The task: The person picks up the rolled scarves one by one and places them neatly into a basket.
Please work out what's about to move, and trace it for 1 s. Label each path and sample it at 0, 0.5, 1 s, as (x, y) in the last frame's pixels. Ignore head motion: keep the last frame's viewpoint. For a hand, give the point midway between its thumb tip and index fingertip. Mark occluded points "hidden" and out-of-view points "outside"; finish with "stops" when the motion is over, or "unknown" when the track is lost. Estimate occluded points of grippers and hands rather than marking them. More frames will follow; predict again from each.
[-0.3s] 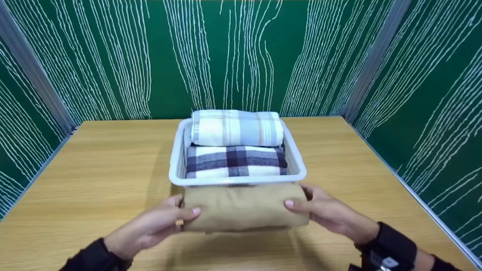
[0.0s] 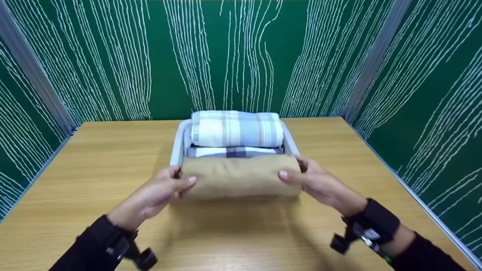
rolled tan scarf: (240, 177) (238, 157) (239, 160)
left hand: (206, 173) (208, 151) (209, 156)
right hand: (289, 165) (282, 147) (281, 150)

